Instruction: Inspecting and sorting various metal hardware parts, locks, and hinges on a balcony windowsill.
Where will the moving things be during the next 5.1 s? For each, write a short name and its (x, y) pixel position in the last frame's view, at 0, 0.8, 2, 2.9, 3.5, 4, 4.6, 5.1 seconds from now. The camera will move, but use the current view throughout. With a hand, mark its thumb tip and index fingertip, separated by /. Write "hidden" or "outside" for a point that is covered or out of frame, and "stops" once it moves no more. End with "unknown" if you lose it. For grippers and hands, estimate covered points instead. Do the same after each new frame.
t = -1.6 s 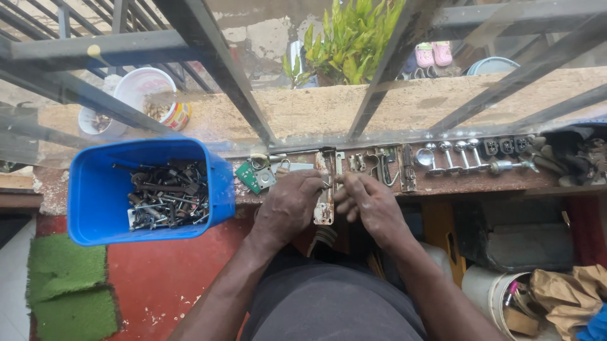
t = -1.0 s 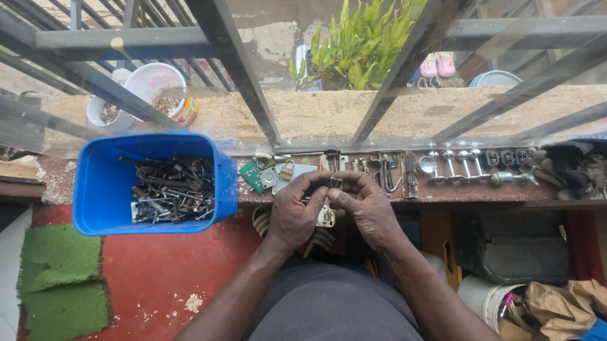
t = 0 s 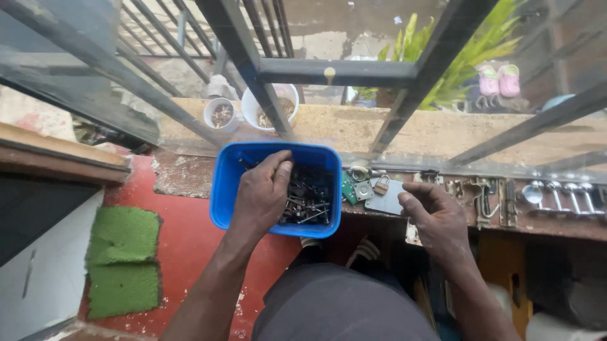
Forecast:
grey metal plate with black wire: (386, 198) (386, 198) (386, 198) (386, 198) (386, 198) (386, 198) (386, 199) (398, 192)
small brass padlock: (381, 186) (381, 186) (381, 186) (381, 186) (381, 186) (381, 186) (405, 195) (425, 201)
round metal fitting on square base: (363, 190) (359, 191) (350, 197) (476, 222) (461, 215) stops
left hand: (288, 162)/(288, 151) (321, 180)/(331, 171) (344, 206)/(342, 199) (475, 222)/(473, 217) (470, 220)/(473, 213) (369, 216)/(359, 198) (371, 214)/(367, 201) (384, 202)/(378, 197)
right hand: (401, 200)/(400, 190) (355, 203)/(358, 189) (363, 207)/(358, 201) (506, 259)/(492, 252) (502, 244)/(494, 240) (389, 201)/(395, 189) (421, 197)/(412, 202) (450, 201)/(445, 203)

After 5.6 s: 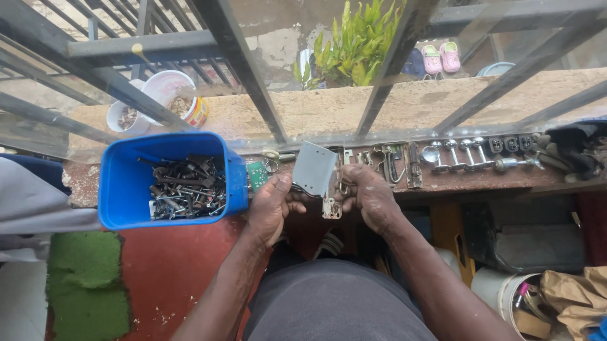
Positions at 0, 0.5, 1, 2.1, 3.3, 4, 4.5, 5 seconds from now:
grey metal plate with black wire: (314, 169) (334, 179) (341, 178) (372, 175) (428, 170) (406, 167) (388, 182) (374, 181)
long worn metal lock plate: (333, 194) (333, 194) (333, 194) (333, 194) (334, 182) (316, 175) (317, 164) (307, 166)
left hand: (287, 177)/(301, 177) (307, 198)/(315, 183) (317, 195)/(315, 184) (291, 193)/(286, 182) (330, 184)/(327, 167) (310, 174)/(301, 174) (302, 157)/(303, 157) (288, 161)/(274, 162)
right hand: (352, 168)/(341, 170) (343, 174)/(335, 176) (349, 170)/(344, 179) (382, 168)/(373, 170) (443, 165)/(436, 166) (419, 163)/(411, 165) (399, 174)/(392, 179) (383, 174)/(377, 182)

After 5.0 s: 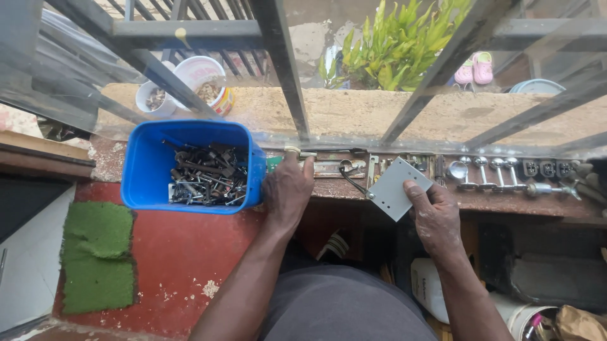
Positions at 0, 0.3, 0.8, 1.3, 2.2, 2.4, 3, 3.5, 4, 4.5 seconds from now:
grey metal plate with black wire: (398, 189) (402, 191) (409, 190) (410, 191) (401, 193) (398, 191) (400, 193) (379, 182) (366, 191) (357, 188)
small metal cylinder: (307, 154) (307, 154) (332, 174) (337, 169) (344, 181) stops
dark metal rod with flat head: (336, 151) (336, 151) (336, 151) (336, 151) (343, 168) (345, 164) (325, 165) (202, 141) (217, 149) (167, 161)
left hand: (312, 158)/(298, 157) (324, 157)/(300, 159) (333, 185)/(328, 161) (338, 180)/(330, 157) (334, 173)/(332, 161) (335, 162)/(333, 151) (328, 175)/(330, 162) (203, 148)/(200, 141) (227, 158)/(235, 150) (205, 172)/(217, 160)
right hand: (410, 183)/(402, 190) (413, 186)/(405, 194) (420, 185)/(412, 189) (422, 186)/(414, 190) (413, 189)/(403, 192) (408, 187)/(400, 191) (411, 189)/(401, 190) (388, 178)/(382, 183) (377, 185)/(373, 194) (365, 181)/(362, 192)

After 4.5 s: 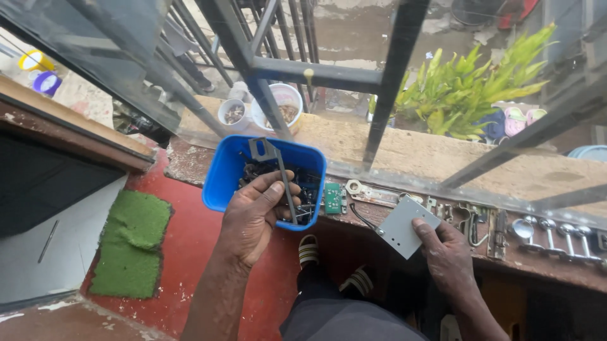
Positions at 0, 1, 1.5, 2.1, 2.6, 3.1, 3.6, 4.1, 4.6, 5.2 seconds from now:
grey metal plate with black wire: (408, 226) (384, 236) (381, 239) (401, 244) (413, 239) (403, 236) (431, 247) (346, 182) (336, 177) (357, 182)
green circuit board: (333, 198) (333, 198) (333, 198) (333, 198) (333, 198) (333, 198) (333, 198) (340, 200) (347, 202) hidden
left hand: (278, 185)/(288, 176) (197, 185)/(199, 174) (342, 227)/(339, 219) (365, 206)/(367, 205) (372, 195)/(376, 196) (359, 187)/(362, 190) (392, 224)/(391, 211) (288, 170)/(275, 161) (280, 171)/(267, 162) (299, 171)/(287, 158)
right hand: (419, 221)/(412, 231) (394, 233)/(388, 239) (389, 247)/(385, 253) (407, 248)/(399, 253) (418, 245)/(412, 258) (410, 240)/(402, 256) (441, 248)/(428, 252) (327, 221)/(345, 207) (358, 210)/(355, 214) (348, 223)/(359, 203)

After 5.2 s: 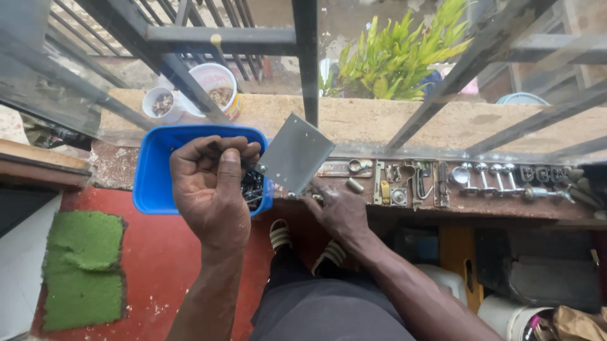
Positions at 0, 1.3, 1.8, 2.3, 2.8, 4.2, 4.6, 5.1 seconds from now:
grey metal plate with black wire: (296, 154) (320, 164) (302, 150) (300, 149) (304, 150) (385, 215) stops
left hand: (232, 153)/(214, 140) (257, 158)/(238, 144) (236, 145)/(218, 131) (236, 147)/(221, 134) (241, 144)/(227, 131) (355, 173)/(353, 178) (343, 167)/(341, 176) (353, 179)/(356, 170)
right hand: (304, 199)/(312, 177) (300, 177)/(305, 174) (331, 165)/(330, 161) (295, 168)/(320, 177) (323, 197)/(318, 167) (390, 198)/(387, 195) (392, 197)/(393, 195) (394, 193)/(389, 195)

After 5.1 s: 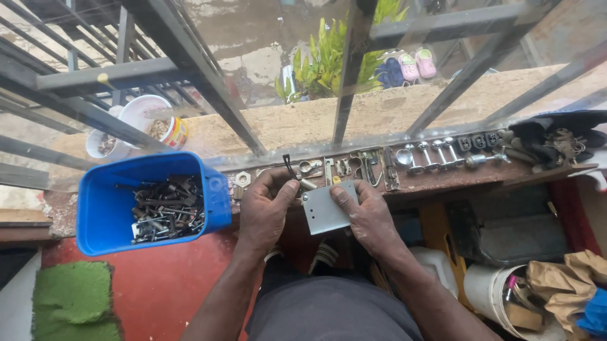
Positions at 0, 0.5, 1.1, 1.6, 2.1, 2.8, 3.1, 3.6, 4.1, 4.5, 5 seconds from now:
grey metal plate with black wire: (329, 208) (334, 221) (331, 225) (323, 229) (320, 222) (314, 226) (322, 233) (315, 232) (319, 226) (317, 236) (315, 237)
left hand: (294, 182)/(297, 173) (308, 201)/(310, 198) (308, 201)/(305, 200) (299, 194)/(301, 192) (305, 195)/(311, 194) (309, 193)/(315, 196) (314, 197)/(314, 200) (310, 197)/(306, 198) (307, 190)/(309, 194) (302, 188)/(304, 196) (311, 188)/(312, 197)
right hand: (337, 188)/(338, 190) (333, 205)/(339, 206) (329, 211)/(332, 200) (316, 219)/(330, 214) (332, 195)/(337, 187) (340, 175)/(334, 184) (336, 173)/(329, 184) (330, 181)/(326, 183) (322, 175)/(321, 171) (320, 180)/(320, 181) (330, 178)/(332, 179)

